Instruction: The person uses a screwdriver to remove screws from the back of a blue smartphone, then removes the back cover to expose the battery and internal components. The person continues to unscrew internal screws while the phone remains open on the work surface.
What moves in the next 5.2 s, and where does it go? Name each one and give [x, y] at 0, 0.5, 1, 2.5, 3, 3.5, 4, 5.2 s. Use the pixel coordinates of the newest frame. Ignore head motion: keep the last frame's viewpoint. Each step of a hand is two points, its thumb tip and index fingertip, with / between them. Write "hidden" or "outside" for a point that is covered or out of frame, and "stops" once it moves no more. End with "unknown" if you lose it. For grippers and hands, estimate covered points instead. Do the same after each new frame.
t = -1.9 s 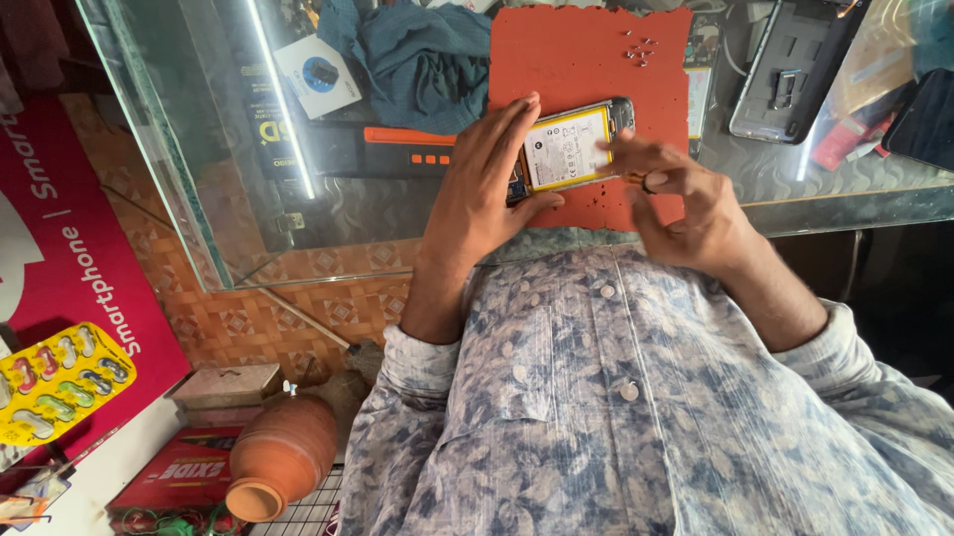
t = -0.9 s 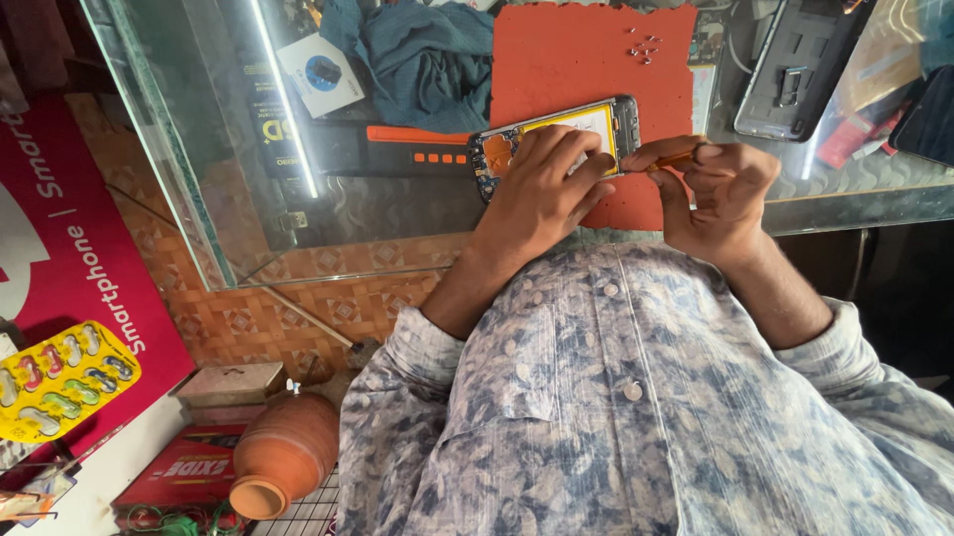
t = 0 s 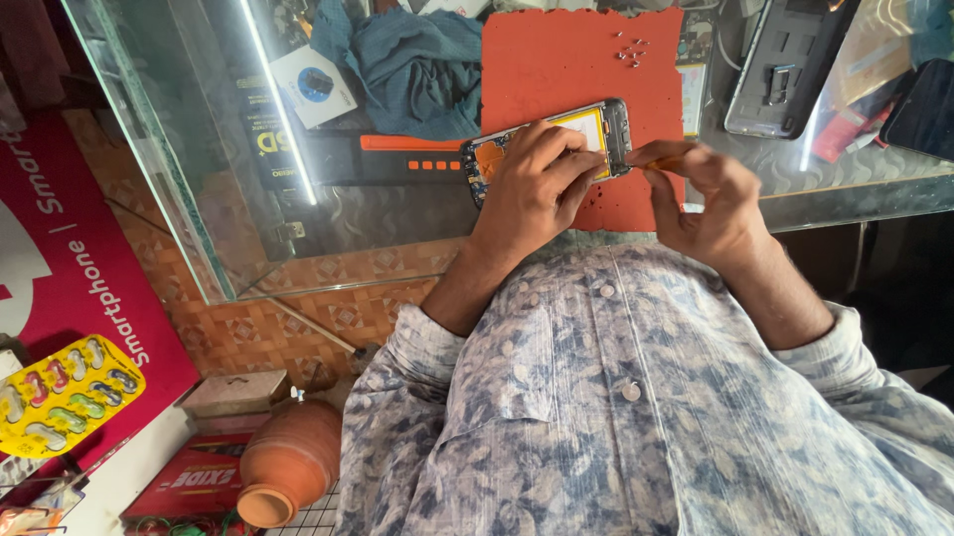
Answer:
orange precision screwdriver: [666, 162] [643, 170] [660, 159] [676, 151] [711, 135] [665, 155] [630, 177] [790, 109]
left hand: [599, 176]/[599, 160] [597, 172]/[598, 154] [600, 169]/[597, 154] [606, 172]/[605, 158] [623, 177]/[626, 169] [610, 172]/[621, 157] [589, 150]/[588, 138] [709, 118]/[728, 98]
right hand: [651, 172]/[679, 149] [638, 177]/[662, 172] [629, 163]/[683, 147] [661, 160]/[708, 144] [706, 155]/[761, 105] [659, 174]/[665, 155] [625, 182]/[648, 167] [781, 115]/[813, 112]

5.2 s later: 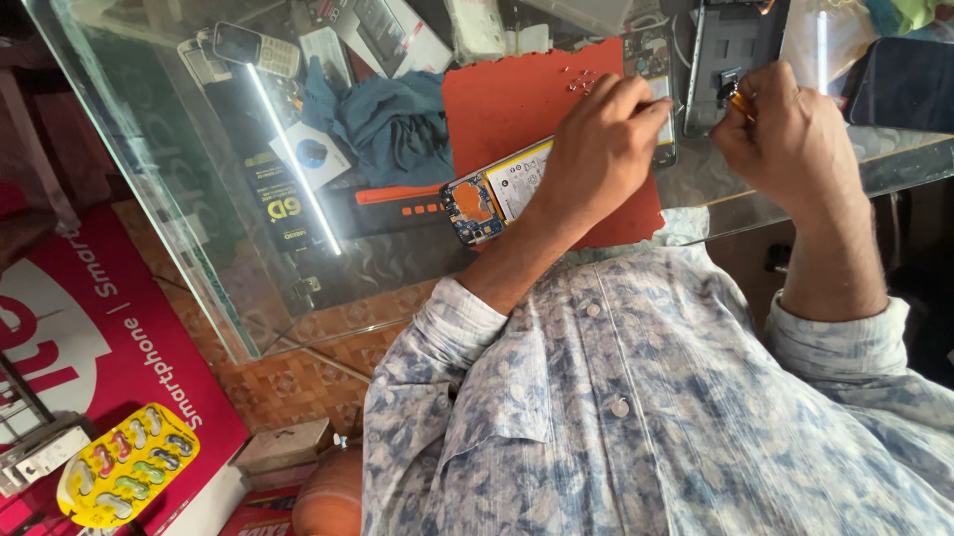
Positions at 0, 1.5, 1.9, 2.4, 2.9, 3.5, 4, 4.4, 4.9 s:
orange precision screwdriver: [741, 103] [623, 151] [598, 164] [599, 170] [598, 164] [634, 142] [684, 123] [685, 121] [692, 119]
left hand: [655, 128]/[668, 107] [579, 210]/[562, 158] [578, 208]/[564, 152] [576, 210]/[559, 162] [574, 208]/[558, 160] [575, 183]/[564, 176] [582, 169]/[579, 165] [581, 161]/[577, 159] [568, 155]/[567, 155]
right hand: [733, 110]/[763, 103] [608, 156]/[644, 149] [583, 166]/[605, 155] [586, 182]/[616, 156] [602, 170]/[610, 150] [623, 152]/[660, 130] [667, 136]/[726, 95] [665, 140]/[721, 92] [671, 137]/[730, 84]

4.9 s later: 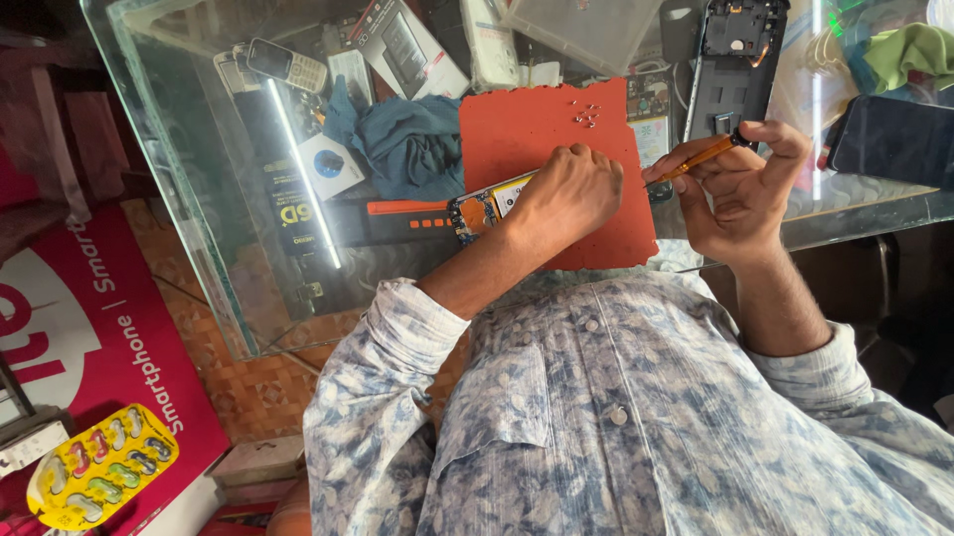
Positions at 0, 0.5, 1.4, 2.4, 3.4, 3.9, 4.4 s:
orange precision screwdriver: [704, 156] [841, 123] [624, 165] [605, 175] [622, 158] [692, 141] [706, 138]
left hand: [581, 181]/[580, 181] [697, 142]/[711, 126] [541, 196]/[540, 182] [542, 197]/[539, 183] [578, 193]/[569, 179] [581, 177]/[576, 174] [590, 172]/[580, 173]
right hand: [683, 172]/[742, 127] [789, 132]/[920, 99] [615, 178]/[652, 160] [591, 188]/[618, 170] [615, 173]/[645, 147] [667, 158]/[733, 115] [680, 153]/[752, 105]

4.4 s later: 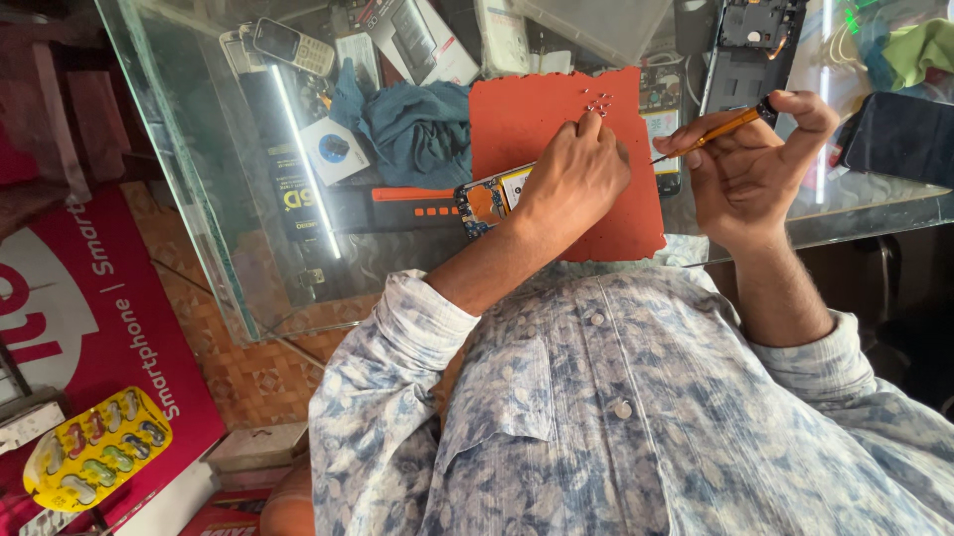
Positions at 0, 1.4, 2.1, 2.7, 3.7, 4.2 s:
orange precision screwdriver: [721, 130] [820, 103] [625, 152] [600, 178] [598, 185] [605, 165]
left hand: [599, 164]/[589, 164] [664, 166]/[655, 132] [582, 227]/[564, 174] [580, 224]/[564, 174] [583, 220]/[556, 176] [583, 223]/[566, 170]
right hand: [694, 145]/[772, 96] [784, 124]/[901, 83] [607, 171]/[651, 143] [604, 196]/[615, 185] [604, 195]/[605, 191] [578, 170]/[604, 141]

